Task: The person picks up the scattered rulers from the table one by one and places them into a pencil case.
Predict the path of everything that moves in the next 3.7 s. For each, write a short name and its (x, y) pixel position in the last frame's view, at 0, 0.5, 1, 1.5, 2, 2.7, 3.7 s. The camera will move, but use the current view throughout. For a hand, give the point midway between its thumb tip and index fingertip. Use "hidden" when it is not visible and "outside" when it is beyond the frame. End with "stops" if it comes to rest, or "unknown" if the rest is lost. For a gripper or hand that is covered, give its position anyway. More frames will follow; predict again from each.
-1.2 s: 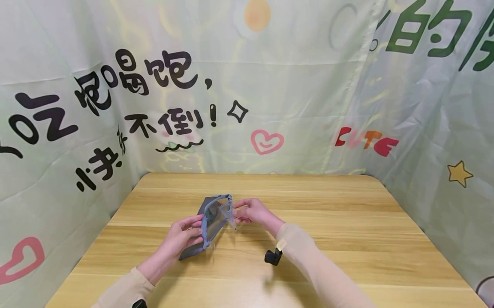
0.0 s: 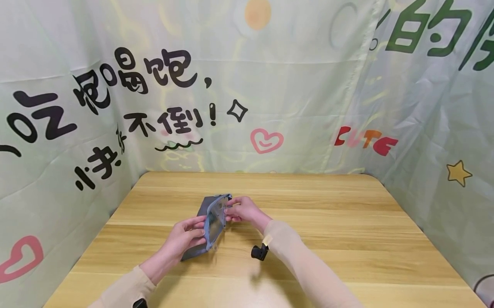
blue-gray mesh pencil case: (208, 224) (208, 225) (208, 225) (209, 225) (212, 226) (216, 227) (218, 233)
left hand: (208, 226) (210, 227) (208, 226) (210, 226) (215, 231) (225, 235) unknown
right hand: (228, 209) (226, 209) (225, 210) (231, 209) (238, 209) (250, 209) unknown

